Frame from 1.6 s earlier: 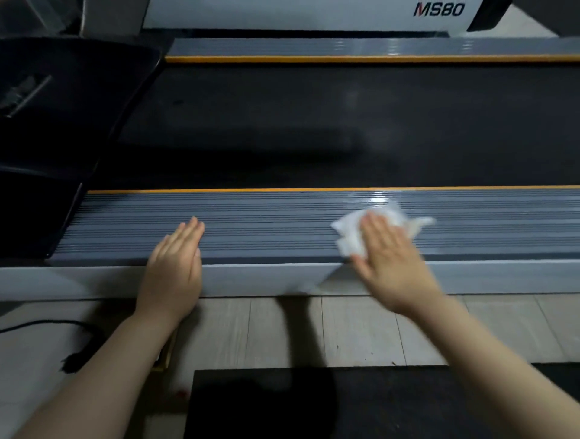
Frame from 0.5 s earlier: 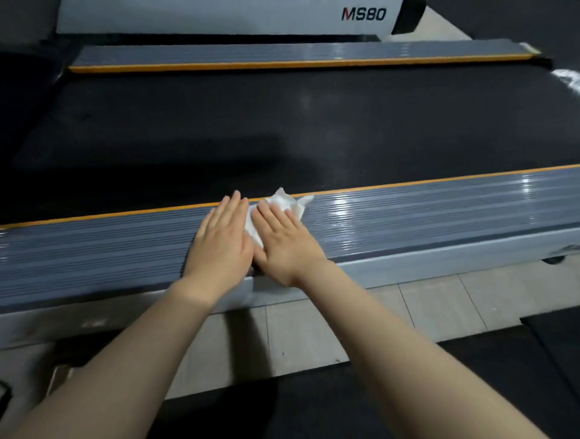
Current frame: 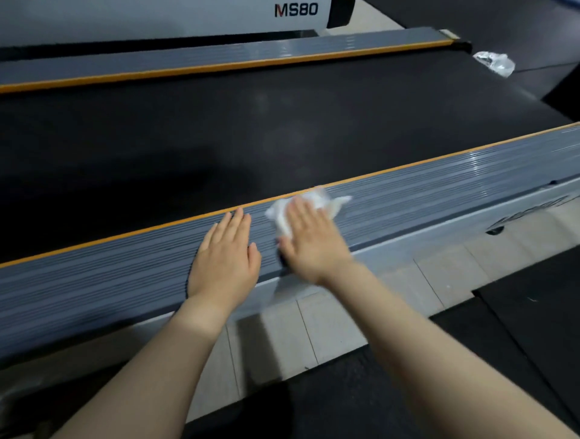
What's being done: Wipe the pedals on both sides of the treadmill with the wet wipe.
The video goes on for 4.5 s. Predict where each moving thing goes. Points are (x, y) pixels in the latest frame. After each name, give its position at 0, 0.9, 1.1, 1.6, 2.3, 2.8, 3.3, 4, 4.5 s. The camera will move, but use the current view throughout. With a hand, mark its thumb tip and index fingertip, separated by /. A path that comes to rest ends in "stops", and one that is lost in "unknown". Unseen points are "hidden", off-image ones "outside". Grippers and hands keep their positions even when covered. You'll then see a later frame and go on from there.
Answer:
white wet wipe: (304, 210) (459, 185) (466, 180) (469, 167) (482, 163) (547, 148) (554, 136) outside (536, 156)
left hand: (252, 239)/(245, 212) (255, 243)/(244, 222) (291, 213)/(271, 199) (354, 183)/(358, 169) (357, 182)/(362, 171) (442, 169)/(438, 153) (509, 159)/(495, 141) (518, 164)/(504, 151) (512, 161)/(502, 151)
right hand: (285, 231)/(296, 207) (443, 190)/(445, 186) (441, 187)/(448, 183) (447, 172)/(460, 160) (458, 169)/(470, 165) (520, 152)/(534, 145) (542, 145)/(538, 135) outside (546, 179)/(525, 160)

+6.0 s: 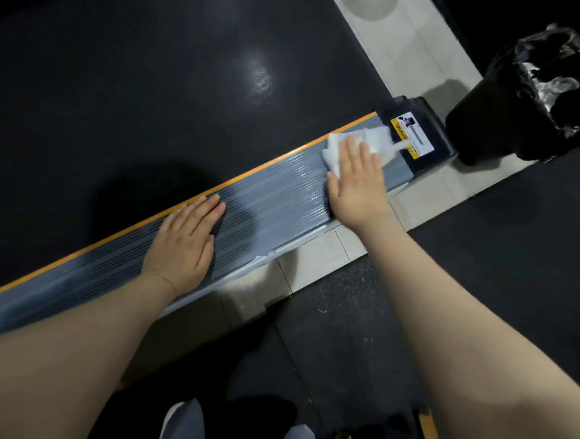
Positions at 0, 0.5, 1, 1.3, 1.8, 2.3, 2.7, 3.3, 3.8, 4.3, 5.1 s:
white wet wipe: (361, 149) (359, 118) (407, 103) (415, 108) (438, 117) (430, 129) (467, 127) (462, 135) (432, 172) (376, 209) (388, 202)
left hand: (211, 236)/(218, 206) (212, 236)/(218, 210) (333, 181)/(334, 154) (384, 130)/(383, 104) (390, 129)/(383, 107) (390, 130)/(384, 106) (389, 130)/(382, 107) (395, 133)/(399, 107) (410, 150)/(426, 134) (408, 147)/(429, 133) (420, 142)/(433, 133)
right hand: (332, 171)/(347, 145) (334, 133)/(349, 113) (393, 119)/(401, 97) (401, 134)/(400, 111) (443, 107)/(420, 125) (427, 130)/(415, 148) (472, 128)/(460, 121) (459, 133)/(459, 132) (421, 174)/(436, 172) (376, 211)/(362, 209) (368, 203)/(398, 196)

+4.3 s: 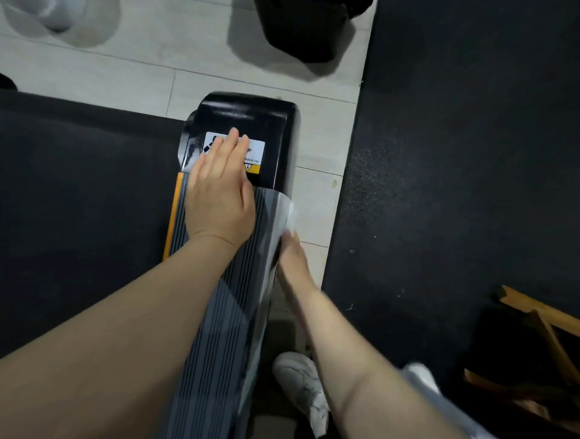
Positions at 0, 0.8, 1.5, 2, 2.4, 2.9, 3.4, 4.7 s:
white wet wipe: (288, 217) (277, 238) (282, 278) (236, 421) (257, 401) outside outside outside
left hand: (237, 172)/(241, 134) (236, 166)/(240, 137) (208, 373)/(200, 334) (186, 400)/(186, 369) outside outside outside outside
right hand: (288, 226)/(279, 225) (262, 258)/(279, 223) (265, 294)/(275, 263) outside/(235, 411) (247, 420)/(244, 388) outside outside outside

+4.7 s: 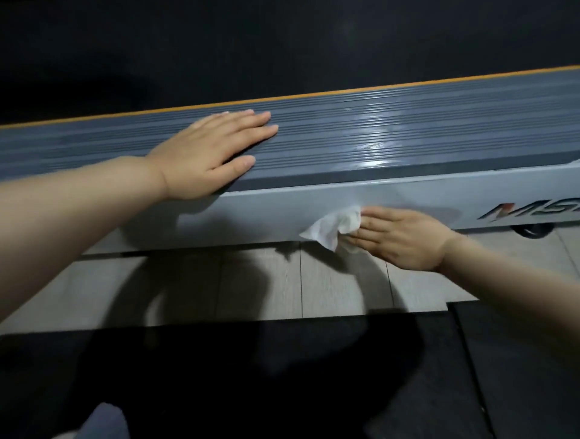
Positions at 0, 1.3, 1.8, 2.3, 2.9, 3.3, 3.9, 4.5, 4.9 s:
white wet wipe: (335, 228) (221, 233) (198, 250) (132, 245) (27, 234) (31, 253) outside outside outside
left hand: (254, 154)/(273, 126) (120, 164)/(146, 139) (4, 178)/(34, 146) outside/(16, 141) outside outside outside outside outside
right hand: (367, 236)/(347, 220) (253, 254)/(242, 235) (229, 264)/(207, 256) (165, 262)/(140, 252) (66, 252)/(39, 234) (60, 268)/(34, 256) outside outside outside

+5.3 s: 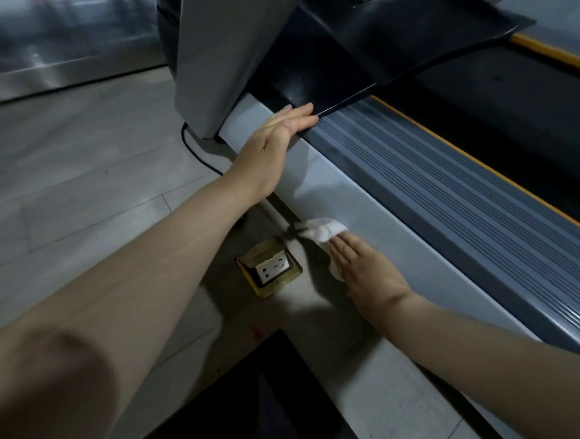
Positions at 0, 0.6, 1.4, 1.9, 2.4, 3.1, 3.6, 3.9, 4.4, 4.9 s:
white wet wipe: (324, 234) (281, 162) (254, 179) (238, 129) (301, 175) outside hidden hidden hidden hidden
left hand: (282, 122)/(317, 117) (216, 229)/(204, 210) (216, 317)/(190, 265) (212, 309)/(189, 262) (216, 312)/(192, 263) outside unknown
right hand: (342, 284)/(320, 246) (297, 209)/(278, 177) (269, 197)/(261, 184) (254, 163)/(238, 134) (322, 215)/(296, 187) outside unknown

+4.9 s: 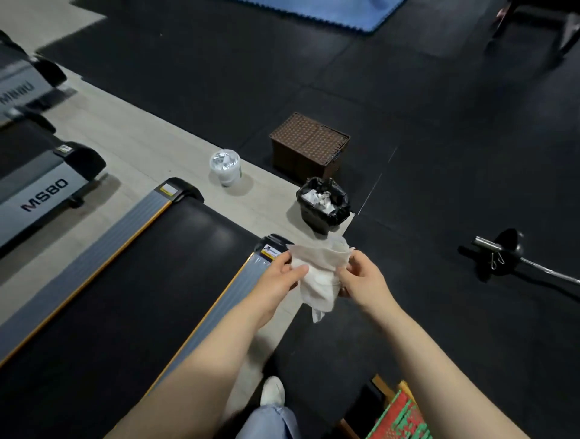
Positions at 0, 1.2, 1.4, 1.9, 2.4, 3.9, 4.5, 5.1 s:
white wet wipe: (321, 272) (277, 85) (249, 80) (160, 87) (121, 106) outside outside outside
left hand: (307, 269)/(307, 256) (236, 111)/(239, 107) (212, 111)/(214, 109) (136, 120)/(135, 119) (134, 143)/(125, 151) outside outside outside
right hand: (337, 268)/(331, 260) (281, 79)/(278, 73) (250, 75)/(252, 76) (153, 82)/(153, 83) (111, 101)/(110, 107) outside outside outside

